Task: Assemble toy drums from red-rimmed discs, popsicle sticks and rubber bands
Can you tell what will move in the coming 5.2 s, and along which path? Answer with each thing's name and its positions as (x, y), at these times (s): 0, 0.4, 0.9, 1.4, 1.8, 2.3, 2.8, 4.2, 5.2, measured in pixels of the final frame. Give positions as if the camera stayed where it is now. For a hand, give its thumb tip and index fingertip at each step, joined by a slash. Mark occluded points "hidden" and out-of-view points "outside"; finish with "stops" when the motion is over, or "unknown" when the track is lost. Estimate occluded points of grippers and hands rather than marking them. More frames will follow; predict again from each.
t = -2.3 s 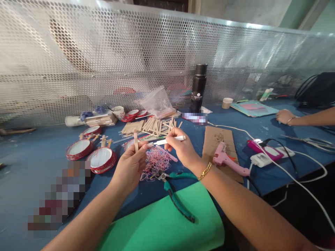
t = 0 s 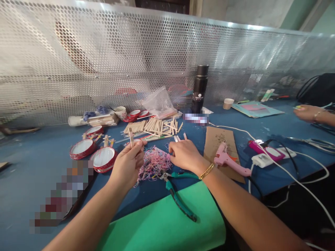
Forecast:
wooden popsicle stick: (131, 139) (130, 139) (130, 138) (130, 139) (132, 139) (133, 139) (140, 142) (144, 144) (141, 143)
pink marker pen: hidden (163, 151) (169, 140) (171, 143) (165, 143) (163, 143) (164, 140) (204, 120) (175, 139)
left hand: (147, 141)/(146, 144) (147, 140)/(146, 144) (146, 140)/(146, 144) (147, 141)/(146, 144) (147, 141)/(147, 145) (148, 141)/(148, 145) (157, 147)/(154, 145) (156, 148)/(149, 163) (153, 149)/(150, 151)
right hand: (173, 154)/(171, 154) (171, 151)/(171, 150) (168, 134)/(171, 138) (169, 137)/(172, 141) (164, 141)/(166, 143) (162, 142)/(164, 145) (172, 127)/(173, 135) (189, 112)/(187, 124) (170, 142)/(168, 137)

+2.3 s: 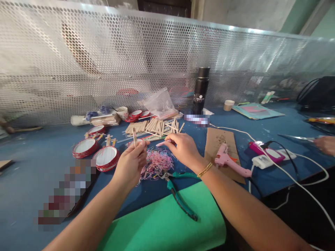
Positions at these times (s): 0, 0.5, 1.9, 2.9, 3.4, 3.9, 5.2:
wooden popsicle stick: (135, 139) (142, 142) (147, 144) (144, 143) (154, 147) (158, 148) (155, 146)
pink marker pen: (164, 143) (166, 139) (206, 121) (177, 139) (173, 142) stops
left hand: (150, 141)/(150, 144) (159, 146)/(156, 144) (159, 147)/(151, 163) (155, 149)/(152, 150) (163, 157)/(160, 160) (166, 157)/(165, 162) (167, 151)/(164, 157)
right hand: (164, 142)/(165, 145) (173, 128)/(174, 136) (190, 113)/(189, 125) (171, 143)/(170, 138) (157, 146)/(165, 141) (158, 147)/(166, 140) (165, 138)/(163, 141)

